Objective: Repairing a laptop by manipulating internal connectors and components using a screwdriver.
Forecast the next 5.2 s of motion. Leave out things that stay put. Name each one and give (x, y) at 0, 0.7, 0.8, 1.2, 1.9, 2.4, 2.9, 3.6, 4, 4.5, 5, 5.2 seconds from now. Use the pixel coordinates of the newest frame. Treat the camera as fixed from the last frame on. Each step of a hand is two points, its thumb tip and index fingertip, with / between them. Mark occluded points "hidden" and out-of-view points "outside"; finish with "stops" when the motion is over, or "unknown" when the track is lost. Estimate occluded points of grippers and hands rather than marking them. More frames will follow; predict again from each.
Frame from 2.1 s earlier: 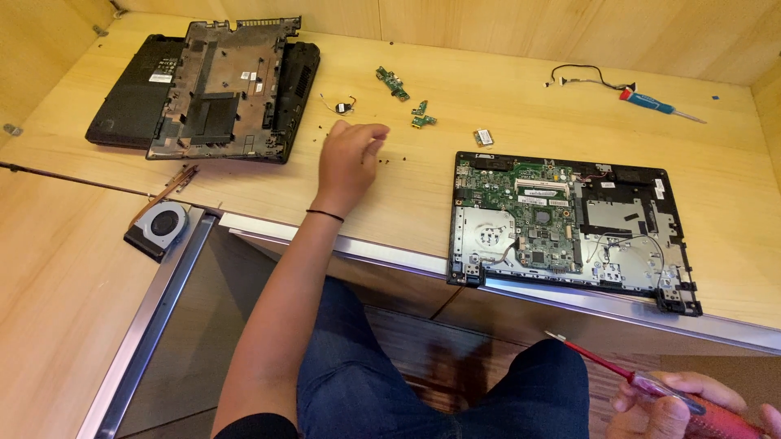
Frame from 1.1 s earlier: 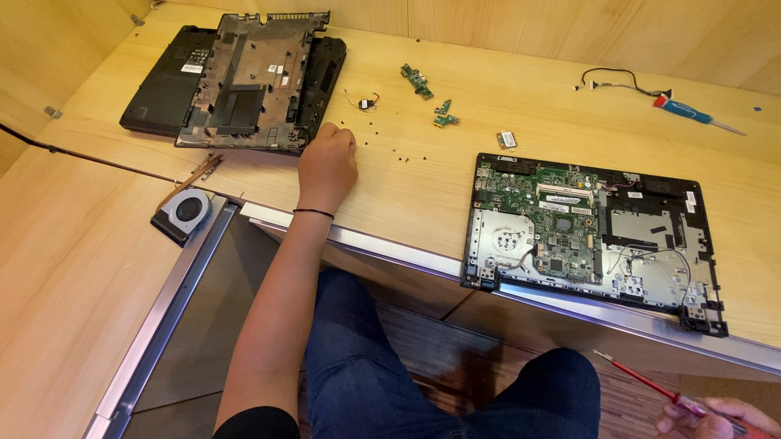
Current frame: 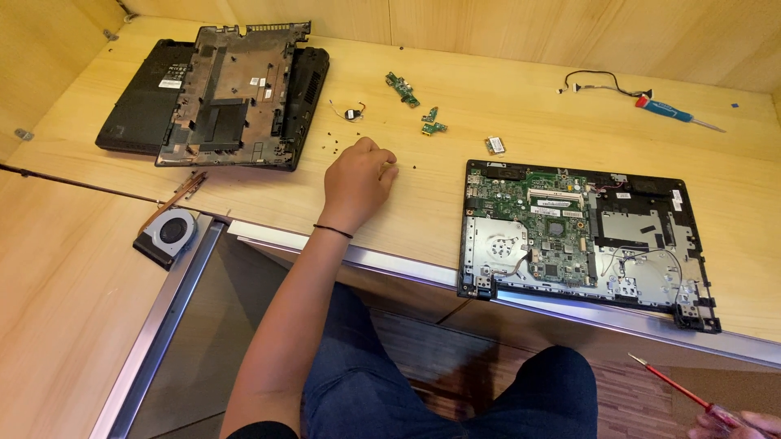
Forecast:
red-handled screwdriver: (718, 413) (662, 407) (643, 404) (633, 405) (629, 402) (652, 326) (585, 193) (561, 189) (548, 182) (536, 176) (529, 177) (535, 182)
small black screw: hidden (475, 297) (478, 320) (497, 333) (501, 328) (528, 277) (522, 220) (518, 219) hidden hidden hidden hidden
left hand: (390, 174)/(390, 167) (467, 297)/(463, 294) (477, 313)/(474, 310) (496, 325)/(495, 329) (500, 319)/(499, 326) (496, 273)/(496, 259) (496, 238)/(505, 224) (493, 232)/(504, 214) (552, 195)/(542, 180) (541, 182)/(548, 178) (524, 178)/(533, 169) (538, 194)/(539, 183)
right hand: (741, 404)/(715, 392) (730, 409)/(690, 400) (682, 404)/(683, 399) (636, 403)/(736, 438) (629, 398)/(704, 424) (652, 310)/(745, 332) (569, 189)/(607, 150) (546, 190)/(570, 152) (540, 171)/(544, 158) (544, 155)/(540, 155) (544, 166)/(519, 155) (538, 157)/(561, 159)

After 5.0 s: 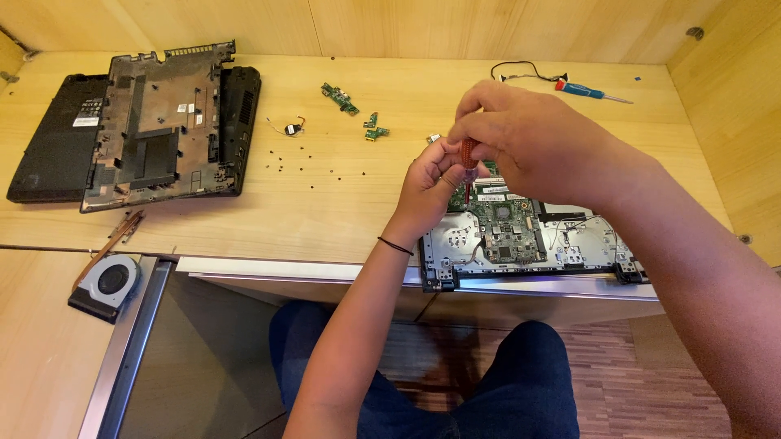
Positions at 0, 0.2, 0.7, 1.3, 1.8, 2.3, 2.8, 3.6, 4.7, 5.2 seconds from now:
left hand: (466, 166)/(472, 157) (482, 180)/(481, 170) (485, 188)/(479, 173) (471, 183)/(466, 184) (475, 183)/(474, 170) (473, 181)/(477, 166) (478, 182)/(475, 165) (477, 183)/(475, 170) (474, 178)/(474, 164) (483, 184)/(477, 168)
right hand: (481, 153)/(457, 146) (475, 145)/(496, 144) (480, 143)/(490, 146) (451, 170)/(480, 155) (455, 154)/(497, 143) (457, 156)/(496, 142) (465, 157)/(496, 151) (512, 162)/(485, 169) (499, 153)/(480, 160) (497, 164)/(466, 159)

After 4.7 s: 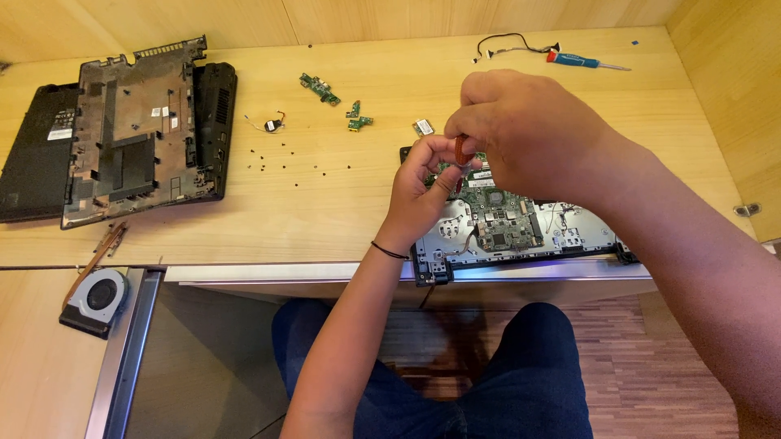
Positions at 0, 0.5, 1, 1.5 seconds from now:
right hand: (484, 139)/(464, 148) (483, 151)/(448, 148) (471, 161)/(469, 150) (500, 147)/(481, 157)

